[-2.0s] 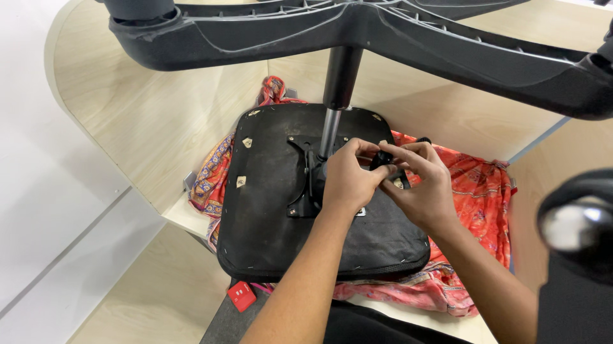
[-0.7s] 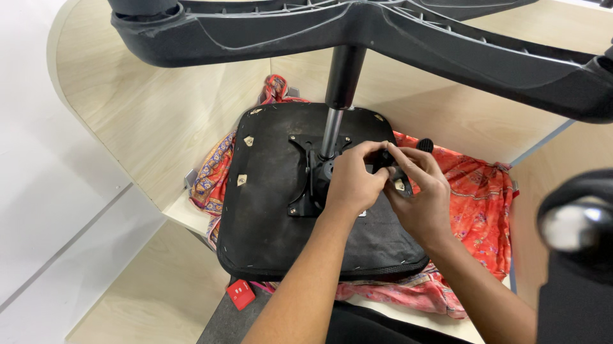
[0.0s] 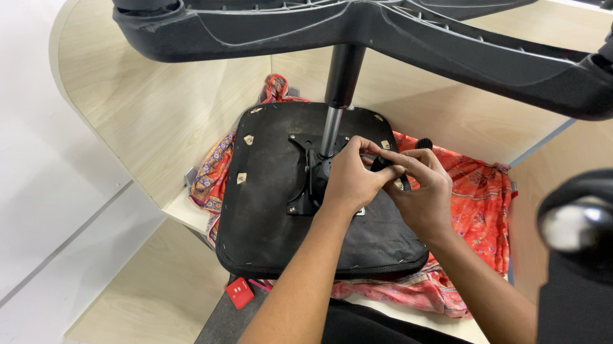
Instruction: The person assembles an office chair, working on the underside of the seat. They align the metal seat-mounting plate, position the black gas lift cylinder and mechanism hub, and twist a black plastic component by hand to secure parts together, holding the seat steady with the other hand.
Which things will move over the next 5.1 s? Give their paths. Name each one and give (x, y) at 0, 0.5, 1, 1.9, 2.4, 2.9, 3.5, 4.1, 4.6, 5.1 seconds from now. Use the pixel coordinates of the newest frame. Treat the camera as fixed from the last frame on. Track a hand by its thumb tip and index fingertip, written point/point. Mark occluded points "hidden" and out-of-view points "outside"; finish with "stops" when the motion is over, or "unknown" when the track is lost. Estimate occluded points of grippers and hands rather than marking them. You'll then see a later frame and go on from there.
left hand: (396, 172)/(374, 155) (397, 174)/(376, 156) (390, 169)/(387, 144) (392, 171)/(390, 144) (390, 169)/(385, 141) (382, 168)/(383, 144) (382, 170)/(379, 141) (392, 169)/(389, 140) (392, 171)/(391, 144) (399, 176)/(398, 152)
right hand: (387, 180)/(386, 149) (384, 179)/(387, 151) (380, 184)/(389, 146) (391, 179)/(391, 150) (393, 176)/(403, 152) (385, 182)/(386, 154) (380, 178)/(381, 147) (388, 187)/(388, 147) (392, 186)/(393, 148) (391, 188)/(397, 151)

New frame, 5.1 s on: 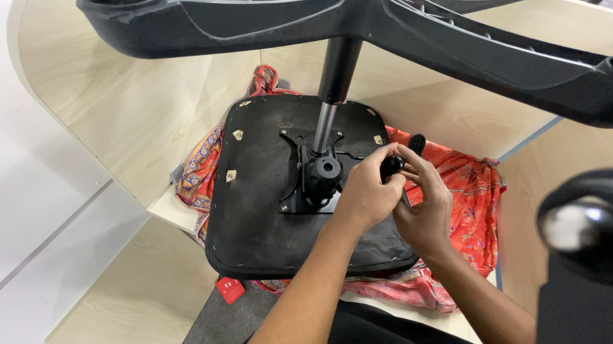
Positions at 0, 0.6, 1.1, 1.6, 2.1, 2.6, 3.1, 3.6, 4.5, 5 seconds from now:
black plastic twist handle: (392, 166) (376, 170) (375, 168) (377, 167) (373, 173) (384, 173) (383, 172) (380, 168) (390, 175) (388, 177)
left hand: (400, 174)/(399, 150) (388, 174)/(382, 147) (385, 175)/(382, 146) (389, 176)/(385, 147) (394, 180)/(378, 161) (394, 181)/(378, 165) (394, 180)/(377, 165) (385, 172)/(383, 146) (403, 184)/(381, 169) (401, 188)/(382, 172)
right hand: (392, 187)/(399, 149) (383, 193)/(386, 156) (384, 187)/(383, 153) (385, 187)/(381, 151) (379, 187)/(378, 160) (385, 186)/(392, 158) (381, 192)/(391, 159) (387, 188)/(389, 153) (394, 190)/(397, 161) (389, 184)/(398, 165)

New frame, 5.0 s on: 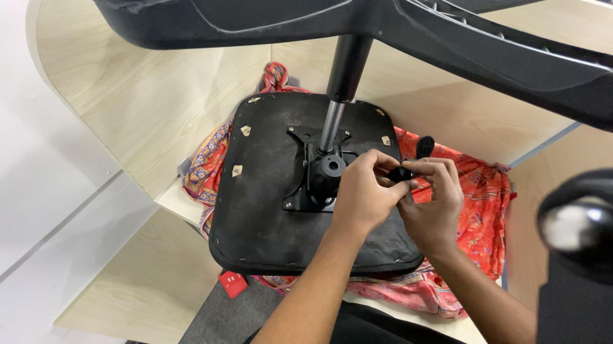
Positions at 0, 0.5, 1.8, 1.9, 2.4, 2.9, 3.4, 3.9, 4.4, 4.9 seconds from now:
left hand: (411, 185)/(393, 168) (407, 177)/(387, 160) (409, 171)/(401, 144) (412, 168)/(408, 142) (407, 168)/(404, 137) (409, 172)/(402, 138) (410, 169)/(398, 155) (406, 177)/(391, 161) (408, 178)/(391, 160) (404, 171)/(399, 147)
right hand: (399, 181)/(409, 161) (394, 182)/(403, 154) (403, 180)/(409, 149) (407, 177)/(416, 147) (403, 186)/(405, 145) (391, 190)/(396, 153) (399, 177)/(405, 152) stops

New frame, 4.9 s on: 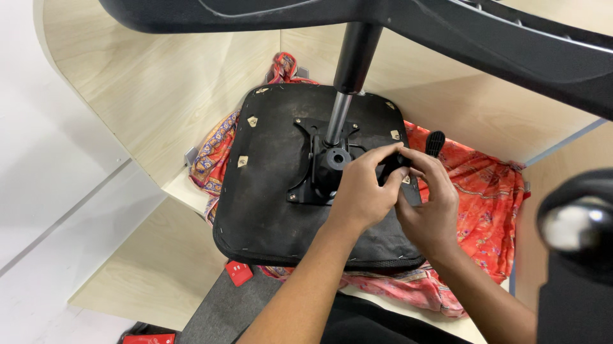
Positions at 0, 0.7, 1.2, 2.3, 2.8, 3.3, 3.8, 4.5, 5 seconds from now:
left hand: (404, 169)/(399, 144) (402, 172)/(388, 151) (401, 172)/(391, 153) (414, 178)/(391, 162) (405, 175)/(396, 154) (404, 170)/(403, 140) stops

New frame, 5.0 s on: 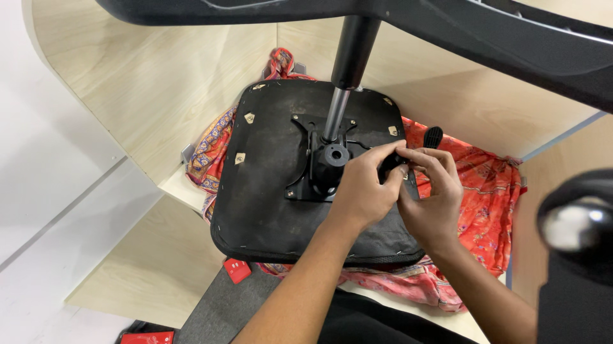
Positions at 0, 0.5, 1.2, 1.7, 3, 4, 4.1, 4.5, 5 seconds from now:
left hand: (406, 165)/(402, 140) (404, 161)/(400, 133) (407, 168)/(401, 150) (398, 166)/(395, 149) (388, 157)/(391, 131) (409, 153)/(407, 125) (410, 159)/(407, 135) (405, 158)/(395, 128) (404, 164)/(405, 144)
right hand: (398, 176)/(403, 148) (390, 171)/(405, 143) (398, 168)/(402, 146) (384, 170)/(396, 143) (391, 166)/(398, 140) (403, 173)/(409, 144) (399, 168)/(411, 140) (393, 178)/(396, 145) (400, 172)/(407, 149)

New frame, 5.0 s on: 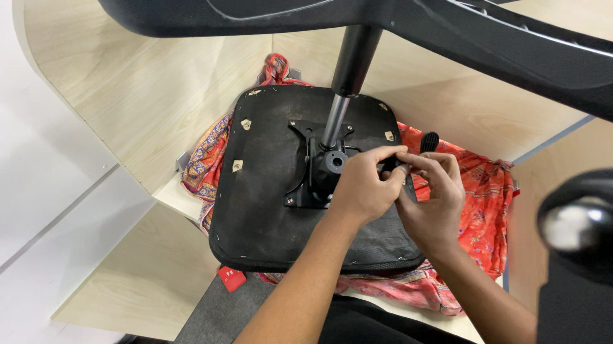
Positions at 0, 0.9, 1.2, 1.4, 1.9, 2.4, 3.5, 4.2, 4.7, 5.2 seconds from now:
black plastic twist handle: (390, 163) (382, 164) (382, 165) (378, 165) (381, 162) (387, 159) (386, 161) (385, 163) (388, 166) (403, 166)
left hand: (402, 170)/(402, 150) (402, 164)/(386, 134) (399, 164)/(387, 152) (399, 163)/(375, 147) (389, 162)/(389, 133) (399, 164)/(388, 136) (404, 158)/(385, 133) (401, 170)/(386, 154) (400, 175)/(381, 163) (406, 175)/(394, 159)
right hand: (398, 178)/(405, 155) (386, 184)/(386, 150) (391, 178)/(389, 149) (385, 184)/(385, 152) (392, 182)/(392, 154) (388, 172)/(390, 143) (393, 177)/(391, 144) (394, 178)/(398, 150) (394, 180)/(397, 158) (403, 178)/(413, 152)

